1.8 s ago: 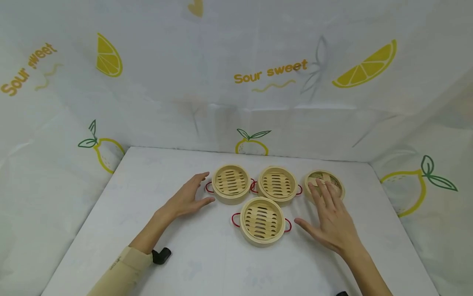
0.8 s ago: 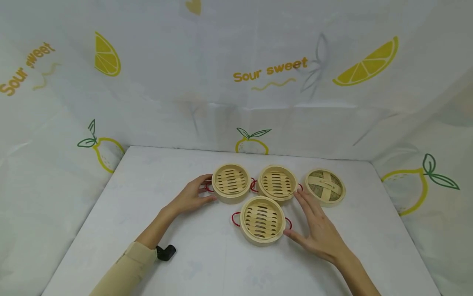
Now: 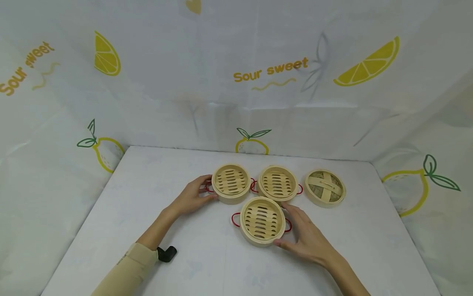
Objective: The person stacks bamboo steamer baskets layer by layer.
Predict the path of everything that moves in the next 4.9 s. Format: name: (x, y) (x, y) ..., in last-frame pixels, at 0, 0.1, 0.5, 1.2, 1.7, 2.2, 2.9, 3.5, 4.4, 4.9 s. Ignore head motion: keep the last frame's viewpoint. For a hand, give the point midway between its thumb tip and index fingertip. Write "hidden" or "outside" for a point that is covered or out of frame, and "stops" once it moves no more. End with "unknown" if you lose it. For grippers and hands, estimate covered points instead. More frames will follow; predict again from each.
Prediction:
bamboo steamer basket with red handles: (262, 220) (262, 220) (262, 220) (260, 222) (258, 223) (258, 223) (258, 224) (256, 222) (255, 210) (254, 205)
right hand: (282, 222) (281, 222) (278, 223) (273, 225) (269, 225) (267, 225) (265, 225) (264, 223) (264, 212) (262, 207)

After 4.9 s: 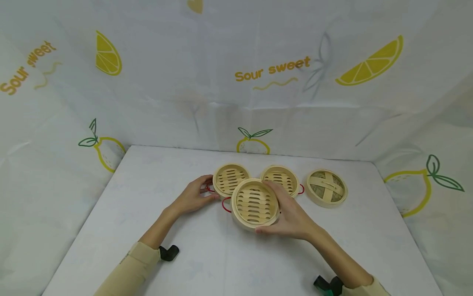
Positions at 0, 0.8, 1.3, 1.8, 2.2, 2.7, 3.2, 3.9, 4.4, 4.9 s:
bamboo steamer basket with red handles: (255, 205) (250, 196) (246, 192) (245, 187) (243, 184) (240, 182) (239, 180) (237, 178) stops
right hand: (263, 206) (259, 198) (256, 194) (254, 187) (251, 184) (248, 182) (246, 181) (244, 179) stops

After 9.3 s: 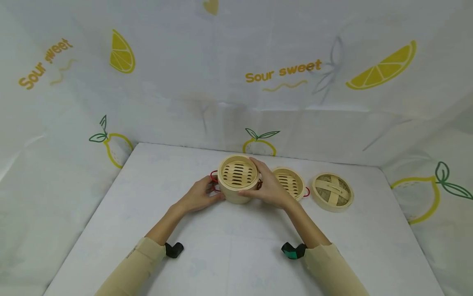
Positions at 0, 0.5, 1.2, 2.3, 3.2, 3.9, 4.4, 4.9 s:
right hand: (250, 175) (261, 176) (278, 178) (289, 187) (289, 185) (289, 185) (294, 185) (297, 184)

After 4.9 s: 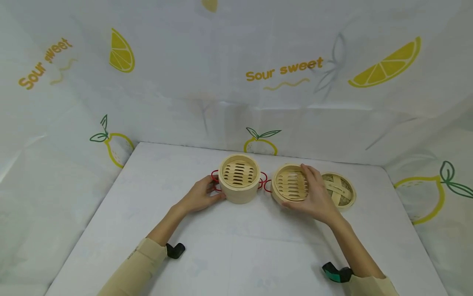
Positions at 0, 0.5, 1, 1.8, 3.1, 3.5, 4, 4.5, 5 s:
bamboo steamer basket with red handles: (292, 184) (296, 182) (298, 179) (291, 172) (270, 172) (264, 171) (261, 169) (252, 166) (248, 166)
right hand: (298, 184) (302, 182) (306, 179) (298, 173) (277, 172) (272, 172) (268, 170) (259, 167) (253, 166)

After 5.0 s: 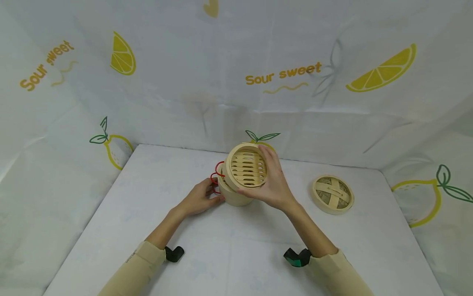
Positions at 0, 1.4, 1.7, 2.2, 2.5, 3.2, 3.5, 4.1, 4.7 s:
right hand: (252, 168) (247, 167) (245, 166) stops

